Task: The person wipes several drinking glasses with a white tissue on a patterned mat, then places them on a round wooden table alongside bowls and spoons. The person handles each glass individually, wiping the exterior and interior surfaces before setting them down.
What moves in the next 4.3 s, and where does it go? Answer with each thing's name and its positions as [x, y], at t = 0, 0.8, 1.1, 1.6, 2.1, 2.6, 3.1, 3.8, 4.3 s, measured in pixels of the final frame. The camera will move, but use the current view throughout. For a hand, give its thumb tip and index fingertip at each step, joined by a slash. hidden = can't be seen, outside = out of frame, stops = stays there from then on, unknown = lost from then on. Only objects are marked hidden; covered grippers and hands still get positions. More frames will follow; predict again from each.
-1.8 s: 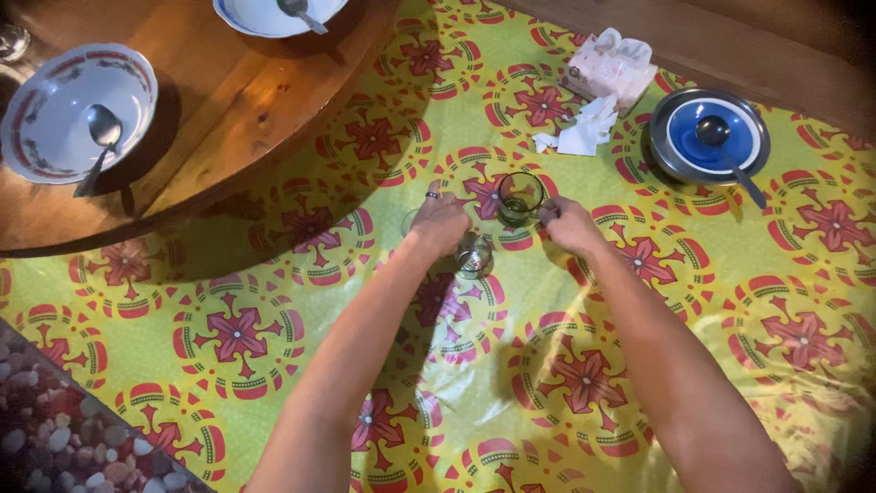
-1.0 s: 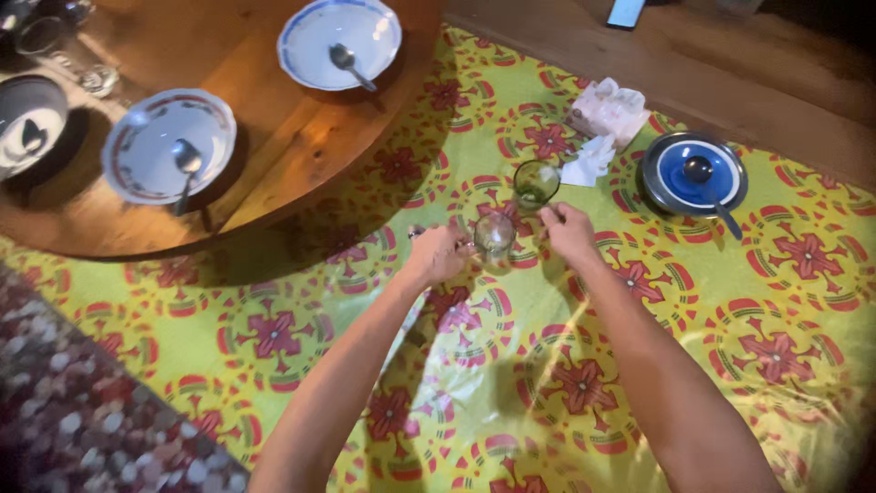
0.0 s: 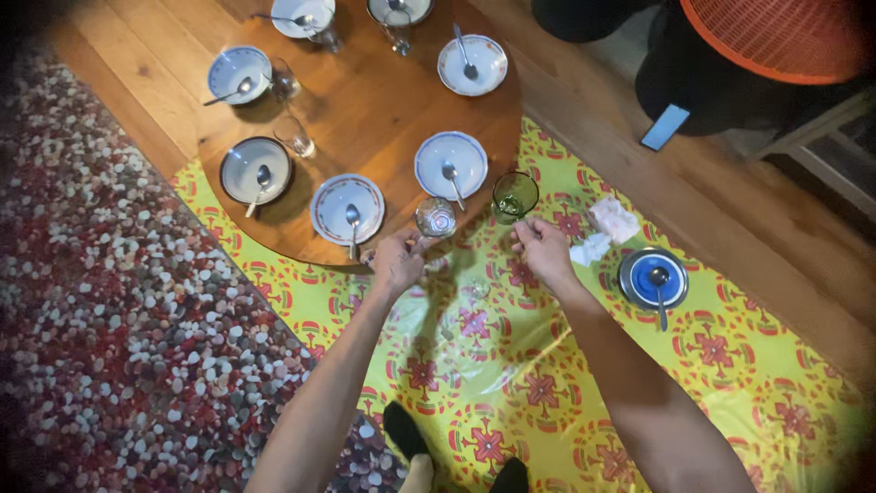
green glass mug: [515, 196] [481, 122] [476, 104] [482, 98] [479, 102] [476, 103] [476, 102] [460, 108] [434, 117]
small clear glass mug: [435, 218] [384, 112] [394, 94] [426, 86] [433, 84] [432, 68] [433, 82] [439, 90] [439, 90]
left hand: [427, 241]/[423, 242] [368, 133]/[370, 132] [373, 107]/[376, 115] [408, 101]/[411, 103] [415, 95]/[418, 97] [417, 78]/[404, 61] [444, 82]/[419, 63] [430, 112]/[425, 71] [428, 117]/[424, 84]
right hand: [518, 224]/[514, 229] [471, 141]/[466, 151] [469, 114]/[465, 122] [468, 109]/[464, 116] [468, 108]/[465, 114] [467, 109]/[464, 115] [466, 107]/[463, 113] [462, 108]/[459, 118] [448, 107]/[450, 113]

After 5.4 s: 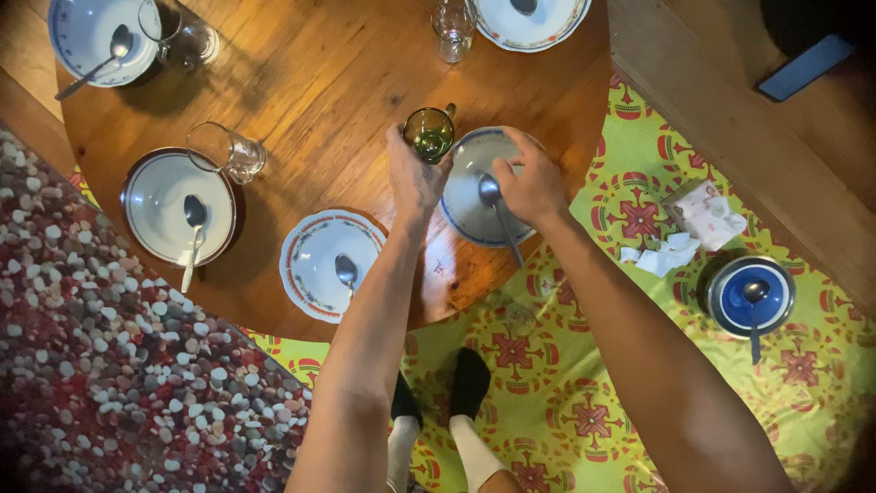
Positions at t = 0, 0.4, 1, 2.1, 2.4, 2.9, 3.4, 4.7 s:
green glass mug: [430, 136] [410, 124] stops
clear glass tumbler: [517, 315] [517, 315] [517, 315] [517, 315] [517, 315] [508, 315] [480, 343] [351, 227]
blue-rimmed white bowl with spoon: [491, 186] [493, 194] [491, 228] hidden hidden [477, 199] stops
red-patterned white bowl with spoon: [337, 266] [337, 266] [337, 266] [337, 266] [337, 266] [337, 266] [337, 266] [321, 279]
left hand: [452, 150]/[403, 122] [445, 184]/[382, 135] [428, 302]/[410, 279] [498, 379]/[492, 363] [490, 364]/[486, 340] [488, 364]/[494, 340] [435, 396]/[434, 380] [312, 353]/[328, 353]
right hand: [498, 162]/[507, 127] [503, 181]/[514, 145] [517, 319]/[535, 278] [537, 371]/[545, 346] [517, 365]/[534, 329] [501, 369]/[521, 338] [462, 417]/[480, 392] [324, 323]/[343, 279]

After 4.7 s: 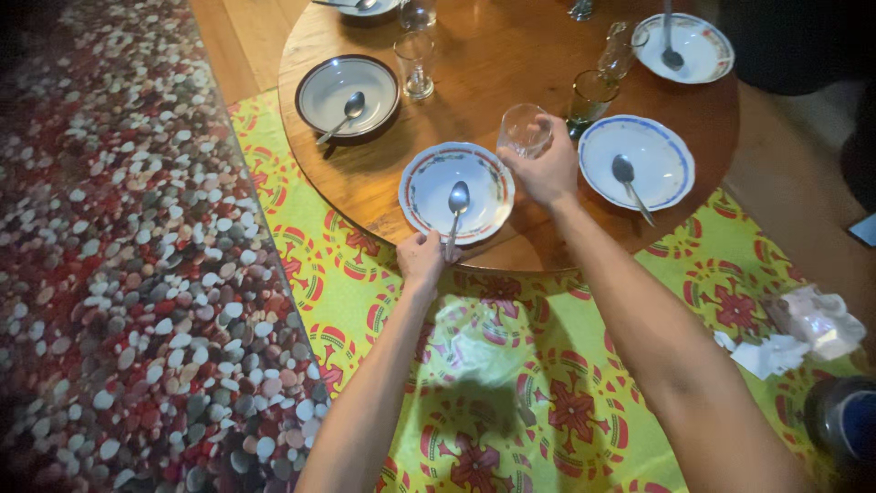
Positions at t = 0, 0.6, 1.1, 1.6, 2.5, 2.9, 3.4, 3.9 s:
clear glass tumbler: [524, 133] [480, 120] [478, 126] [474, 132] stops
blue-rimmed white bowl with spoon: [635, 163] [635, 163] [635, 163] [635, 163] [628, 173] [642, 166] [654, 177] [654, 177]
red-patterned white bowl with spoon: [456, 193] [442, 202] stops
left hand: [434, 230]/[442, 245] [418, 236]/[427, 248] [404, 231]/[388, 240] [530, 207]/[523, 206] [607, 193]/[592, 204] [637, 145]/[621, 158] [694, 76]/[681, 85] [703, 43]/[686, 47]
right hand: [502, 153]/[538, 120] [463, 131]/[494, 105] [464, 136]/[499, 103] [626, 155]/[649, 141] [689, 188]/[708, 183] [775, 132]/[793, 131] [790, 62]/[792, 71] [731, 53]/[725, 72]

